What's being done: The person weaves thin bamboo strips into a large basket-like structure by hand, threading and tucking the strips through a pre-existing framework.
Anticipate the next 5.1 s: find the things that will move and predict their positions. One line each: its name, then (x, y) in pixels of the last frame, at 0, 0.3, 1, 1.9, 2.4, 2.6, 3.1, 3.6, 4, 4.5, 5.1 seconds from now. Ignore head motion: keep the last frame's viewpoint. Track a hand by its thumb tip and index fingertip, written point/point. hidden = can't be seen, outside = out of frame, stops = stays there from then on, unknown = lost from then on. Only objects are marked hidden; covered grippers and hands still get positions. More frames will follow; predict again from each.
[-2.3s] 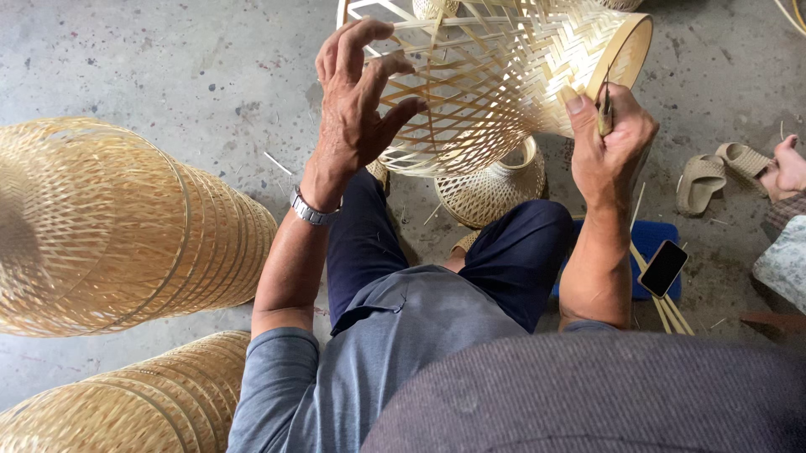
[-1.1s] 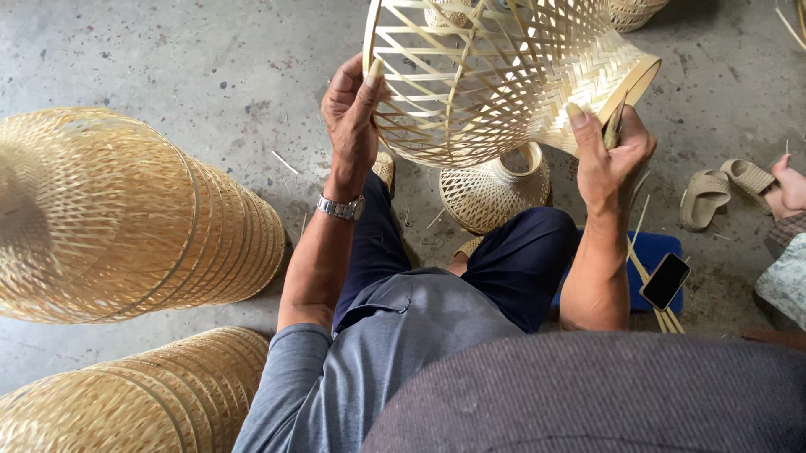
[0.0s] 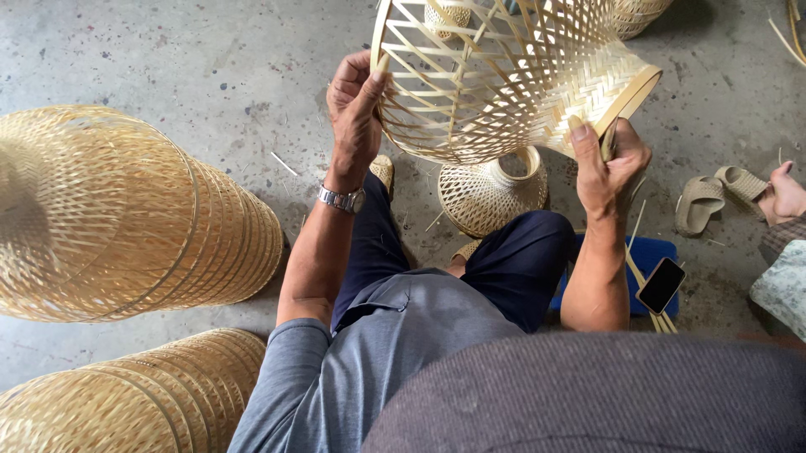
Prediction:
left hand: (378, 75)/(380, 60) (365, 71)/(384, 59) (385, 54)/(396, 44) (397, 77)/(402, 69) (398, 76)/(404, 72) (392, 74)/(406, 68) (410, 81)/(420, 77) (415, 88)/(426, 82) (382, 66)/(394, 57) (329, 65)/(344, 55) (349, 102)/(365, 97)
right hand: (582, 124)/(587, 146) (579, 130)/(588, 147) (582, 138)/(588, 157) (587, 140)/(596, 156) (593, 143)/(593, 146) (609, 130)/(620, 127) (467, 120)/(443, 92) (445, 103)/(473, 110) (476, 195)/(494, 203) (547, 141)/(544, 127) (579, 126)/(584, 141)

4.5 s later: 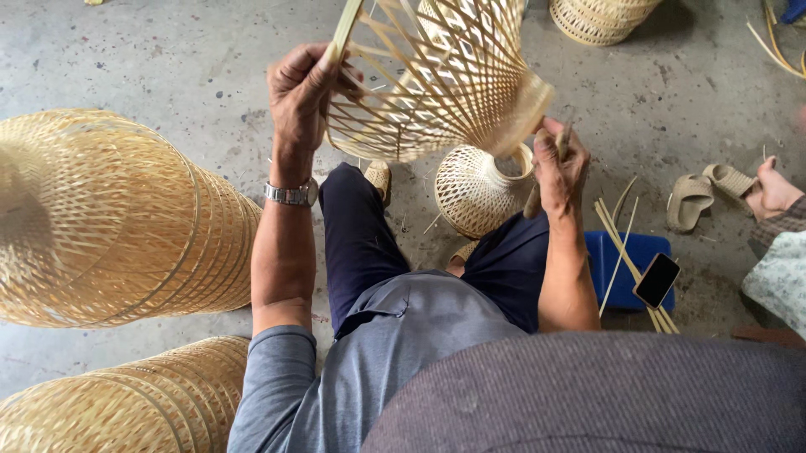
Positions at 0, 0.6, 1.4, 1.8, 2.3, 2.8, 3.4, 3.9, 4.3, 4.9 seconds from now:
left hand: (328, 60)/(343, 50) (347, 98)/(363, 93) (403, 95)/(371, 43) (398, 80)/(377, 34) (428, 128)/(416, 101) (429, 123)/(424, 97) (424, 113)/(365, 30) (424, 118)/(361, 39) (424, 127)/(364, 40) (425, 117)/(361, 33)
right hand: (543, 138)/(539, 125) (575, 123)/(579, 137) (561, 132)/(577, 141) (565, 137)/(579, 144) (577, 132)/(591, 137) (580, 132)/(592, 134) (562, 134)/(584, 139) (552, 136)/(573, 139) (554, 134)/(572, 135) (553, 127)/(572, 127)

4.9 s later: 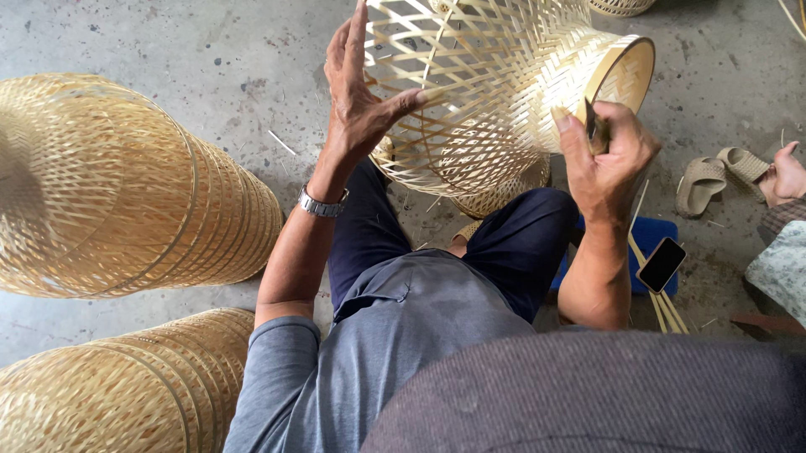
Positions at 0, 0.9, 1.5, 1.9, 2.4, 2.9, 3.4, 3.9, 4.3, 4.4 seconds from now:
left hand: (429, 103)/(360, 11) (427, 68)/(359, 11) (359, 61)/(370, 38) (365, 48)/(373, 22) (366, 21)/outside outside (400, 23)/(405, 4) (345, 12)/outside (319, 12)/outside (319, 12)/outside
right hand: (566, 116)/(587, 116) (575, 47)/(589, 52) (631, 33)/(639, 45) (629, 65)/(632, 83) (557, 142)/(558, 162) (540, 129)/(555, 122) (484, 29)/(491, 25) (592, 159)/(574, 161) (492, 229)/(486, 220) (499, 224)/(491, 221)

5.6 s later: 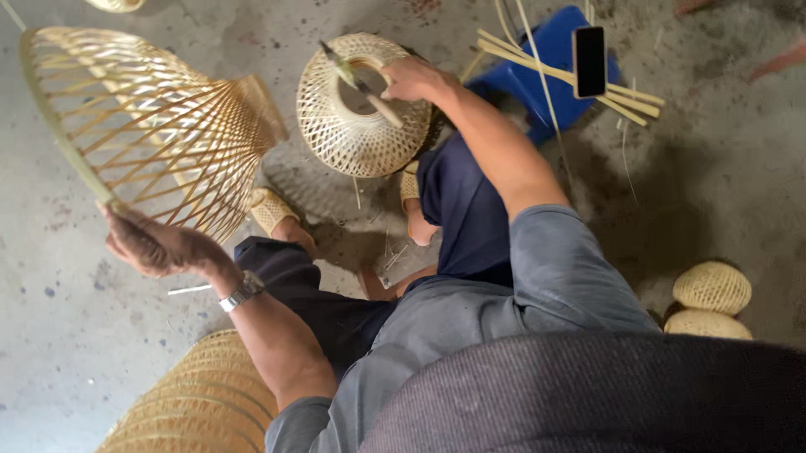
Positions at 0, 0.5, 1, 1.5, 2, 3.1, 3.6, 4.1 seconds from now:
thin bamboo strip: (543, 78) (521, 72) (524, 78) (304, 132) (285, 151) (442, 53) (453, 52) (366, 83)
left hand: (122, 209)/(105, 205) (94, 210)/(73, 204) (99, 219)/(68, 207) (201, 142)/(200, 135) (185, 170)/(215, 138) (113, 150)/(100, 118) unknown
right hand: (379, 96)/(376, 69) (525, 132)/(562, 116) (514, 111)/(515, 113) (420, 184)/(415, 184) (405, 202)/(404, 201) outside outside (321, 0)/(319, 11)

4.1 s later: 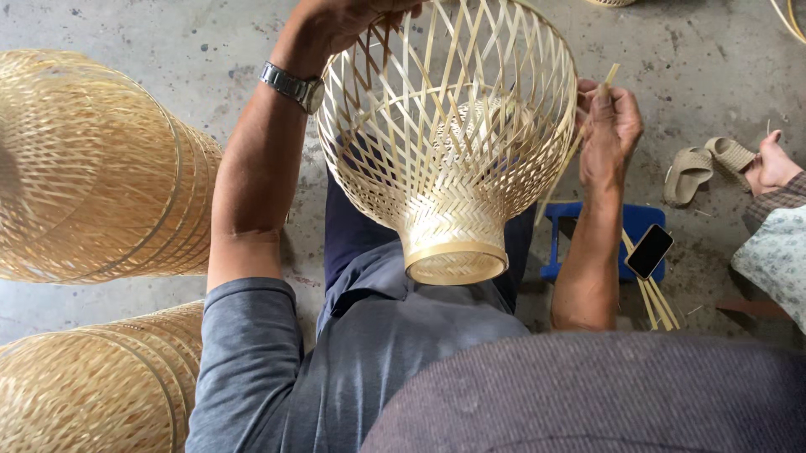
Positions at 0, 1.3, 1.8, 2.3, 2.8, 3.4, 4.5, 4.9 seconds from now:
thin bamboo strip: (573, 151) (571, 139) (576, 139) (610, 67) (497, 141) (485, 149) stops
left hand: outside/(415, 9) (460, 81)/(433, 13) (460, 102)/(443, 17) (459, 102)/(444, 18) (458, 100)/(447, 24) (456, 99)/(446, 27) (460, 126)/(445, 29) (457, 125)/(441, 32)
right hand: (605, 88)/(592, 91) (580, 62)/(570, 66) (587, 69)/(576, 68) (610, 80)/(596, 85) (520, 157)/(518, 160) (500, 165)/(506, 165) (509, 165)/(512, 167) (509, 166)/(510, 169)

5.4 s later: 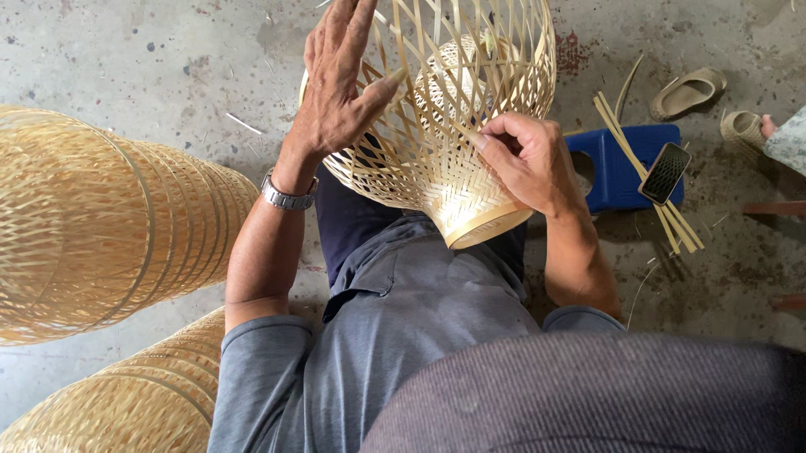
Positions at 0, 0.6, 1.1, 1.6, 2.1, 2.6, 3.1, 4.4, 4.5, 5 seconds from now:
thin bamboo strip: (455, 123) (452, 125) (457, 124) (456, 125) (454, 125) (457, 128) (465, 137) (455, 125) stops
left hand: (400, 84)/(368, 0) (404, 104)/(373, 7) (399, 98)/(364, 1) (406, 101)/(368, 2) (423, 109)/outside (369, 70)/outside (349, 62)/(330, 0) (415, 106)/outside stops

